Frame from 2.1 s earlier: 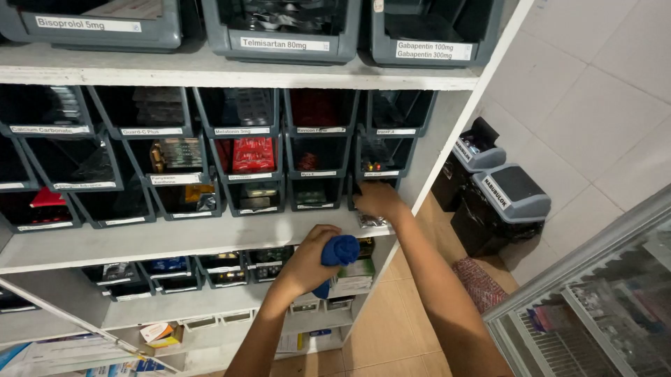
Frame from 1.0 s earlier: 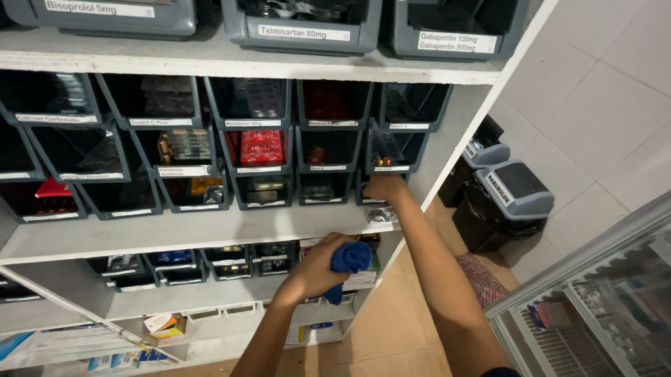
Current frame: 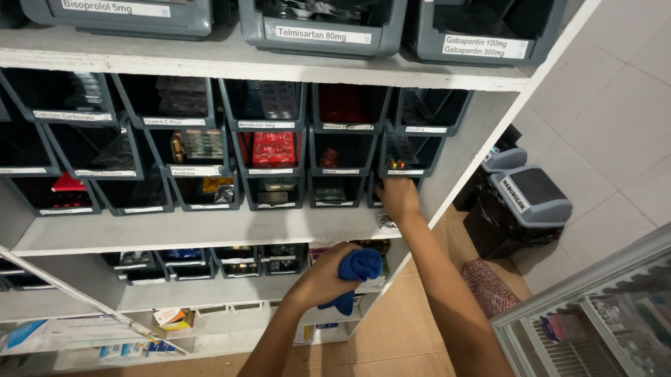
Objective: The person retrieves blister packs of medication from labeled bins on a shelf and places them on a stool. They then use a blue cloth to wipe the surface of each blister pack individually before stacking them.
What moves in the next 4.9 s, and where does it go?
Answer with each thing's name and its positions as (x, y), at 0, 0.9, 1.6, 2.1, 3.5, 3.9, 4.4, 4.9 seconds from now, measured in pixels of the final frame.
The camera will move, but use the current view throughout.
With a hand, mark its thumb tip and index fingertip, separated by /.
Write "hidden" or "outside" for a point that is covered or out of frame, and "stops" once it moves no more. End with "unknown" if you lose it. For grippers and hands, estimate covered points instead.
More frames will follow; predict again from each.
blue cloth: (358, 269) (357, 272) (328, 257) (317, 264) (311, 294) (314, 295) (303, 292) (268, 339)
stack of blister packs: hidden (391, 204) (331, 219) (336, 236) (327, 267) (326, 268) (318, 276) (225, 322)
left hand: (363, 287)/(364, 254) (371, 276)/(359, 243) (333, 239)/(302, 199) (320, 244)/(307, 225) (312, 266)/(307, 254) (324, 270)/(316, 240) (316, 275)/(309, 246) (221, 323)/(216, 288)
right hand: (378, 187)/(384, 169) (385, 219)/(387, 194) (344, 229)/(344, 216) (325, 243)/(325, 224) (330, 279)/(349, 248) (330, 277)/(334, 247) (320, 301)/(338, 266) (362, 327)/(356, 313)

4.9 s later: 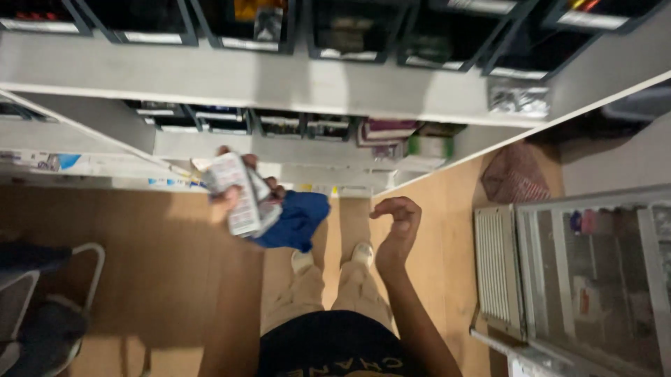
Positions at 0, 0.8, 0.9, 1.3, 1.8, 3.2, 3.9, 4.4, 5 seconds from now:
blue cloth: (294, 220) (230, 236) (232, 238) (229, 240) (233, 241) (233, 230) (56, 302) (48, 311) (101, 291)
stack of blister packs: (240, 194) (186, 237) (191, 240) (199, 246) (203, 249) (167, 181) outside outside (5, 254)
left hand: (236, 195)/(224, 149) (184, 240)/(174, 221) (189, 243)/(179, 227) (197, 248)/(188, 238) (201, 252)/(190, 239) (140, 177)/(147, 110) outside outside outside
right hand: (408, 224)/(397, 202) (309, 235)/(310, 234) (301, 231)/(303, 227) (284, 215)/(285, 212) (291, 206)/(292, 205) (281, 106)/(296, 97) (306, 101)/(314, 91) unknown

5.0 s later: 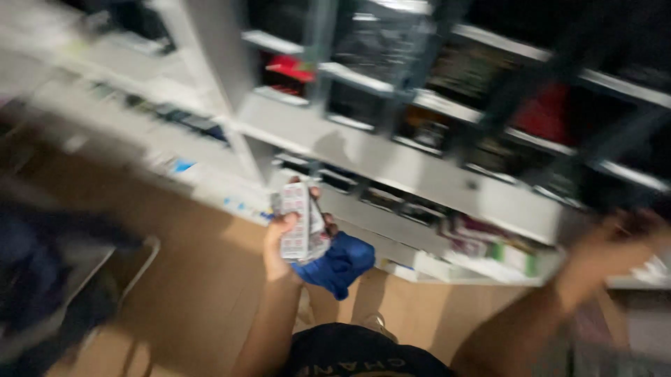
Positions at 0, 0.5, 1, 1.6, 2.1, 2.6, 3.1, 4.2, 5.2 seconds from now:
blue cloth: (338, 264) (438, 280) (447, 285) (440, 291) (433, 293) (431, 288) (431, 286) (417, 285) (353, 284)
stack of blister packs: (300, 222) (418, 223) (432, 229) (427, 235) (425, 236) (422, 232) (420, 230) (402, 229) (323, 236)
long blister strip of red pills: hidden hidden hidden hidden hidden (506, 213) (493, 198) stops
left hand: (291, 219)/(297, 178) (418, 214)/(435, 184) (432, 222)/(449, 189) (426, 227)/(443, 196) (426, 229)/(443, 201) (423, 226)/(438, 196) (422, 224)/(436, 193) (401, 222)/(417, 190) (316, 233)/(325, 190)
right hand: (623, 225)/(637, 221) (627, 250)/(634, 235) (640, 228)/(652, 221) (601, 192)/(639, 169) (633, 211)/(637, 207) (529, 239)/(528, 232) (569, 233)/(562, 221) (595, 213)/(598, 212) (620, 205)/(616, 206)

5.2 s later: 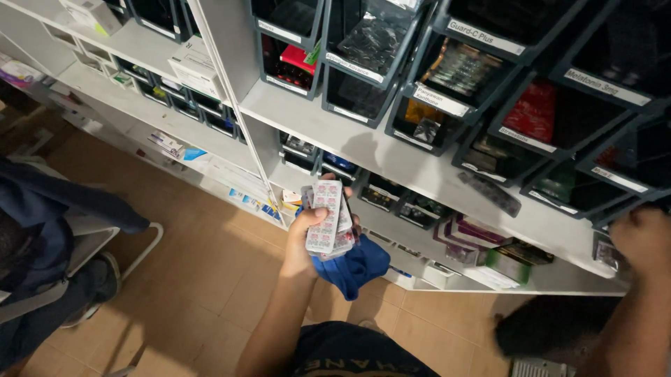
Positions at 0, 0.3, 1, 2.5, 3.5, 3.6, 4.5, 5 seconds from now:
blue cloth: (354, 266) (361, 268) (427, 286) (308, 232) (387, 252) (395, 253) (438, 271) (449, 272)
stack of blister packs: (328, 218) (335, 219) (419, 230) (298, 184) (391, 201) (399, 201) (440, 220) (451, 221)
left hand: (321, 213)/(333, 174) (330, 214)/(342, 176) (419, 222)/(437, 193) (294, 175)/(314, 151) (390, 192)/(415, 180) (398, 194)/(424, 187) (444, 213)/(463, 194) (455, 215)/(474, 195)
right hand: (625, 214)/(621, 215) (625, 212)/(628, 220) (611, 212)/(616, 216) (358, 139)/(368, 143) (646, 270)/(654, 258) (663, 263)/(670, 243) (601, 219)/(600, 218) (607, 215)/(607, 207)

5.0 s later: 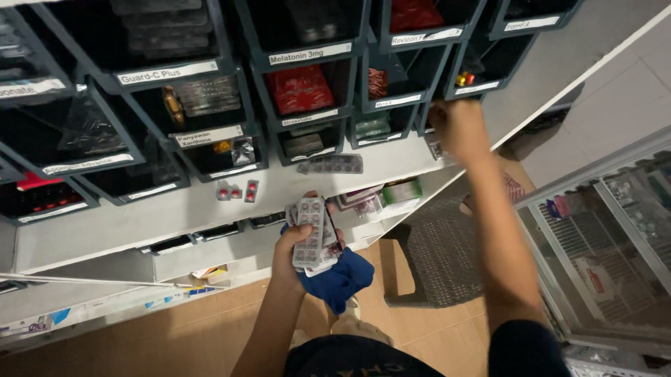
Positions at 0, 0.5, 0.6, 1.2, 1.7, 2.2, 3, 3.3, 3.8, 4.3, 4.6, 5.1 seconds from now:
blue cloth: (342, 280) (365, 276) (373, 275) (390, 269) (390, 268) (398, 264) (396, 296) (370, 334) (341, 356) (353, 322) (348, 353) (353, 336)
stack of blister packs: (312, 234) (339, 229) (350, 228) (368, 220) (372, 219) (380, 220) (385, 257) (373, 291) (350, 313) (374, 309) (362, 339) (378, 315)
dark woven plastic chair: (446, 251) (446, 251) (446, 251) (446, 251) (446, 251) (446, 251) (446, 251) (463, 300) (442, 311) (414, 311) stops
left hand: (309, 229)/(317, 193) (334, 225)/(342, 187) (344, 225)/(353, 188) (360, 213)/(370, 185) (366, 213)/(379, 194) (376, 214)/(393, 206) (384, 245)/(395, 236) (374, 285)/(386, 284) (348, 307)/(356, 305) (383, 304)/(370, 291) (369, 326)/(354, 314) (373, 323)/(361, 298)
right hand: (430, 123)/(426, 116) (369, 176)/(373, 169) (369, 175)/(372, 170) (394, 143)/(427, 97) (412, 149)/(429, 107) (458, 137)/(471, 125) (441, 185)/(457, 163) (469, 215)/(494, 205) (501, 229)/(533, 229) (505, 257)/(530, 251) (443, 348)/(450, 339) outside

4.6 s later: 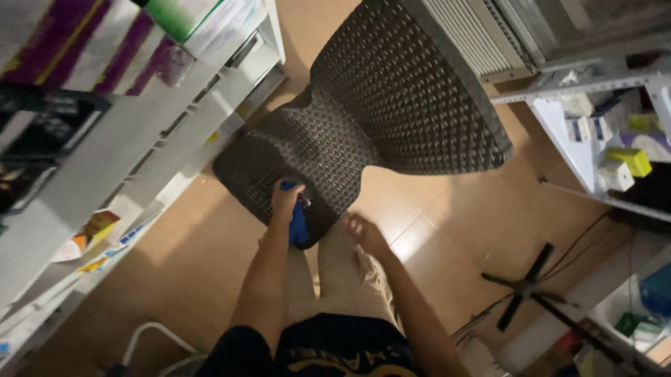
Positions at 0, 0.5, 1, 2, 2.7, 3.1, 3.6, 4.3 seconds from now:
blue cloth: (297, 218) (294, 201) (258, 232) outside outside outside outside outside
stack of blister packs: (303, 199) (306, 168) (306, 185) stops
long blister strip of red pills: outside outside outside outside outside outside (320, 152) (322, 148)
left hand: (303, 184)/(286, 179) (306, 179)/(283, 160) (245, 202)/(242, 197) outside outside outside outside outside
right hand: (362, 194)/(367, 180) (352, 224)/(352, 221) (301, 194)/(300, 186) outside outside outside (318, 150)/(322, 155) (324, 155)/(334, 147)

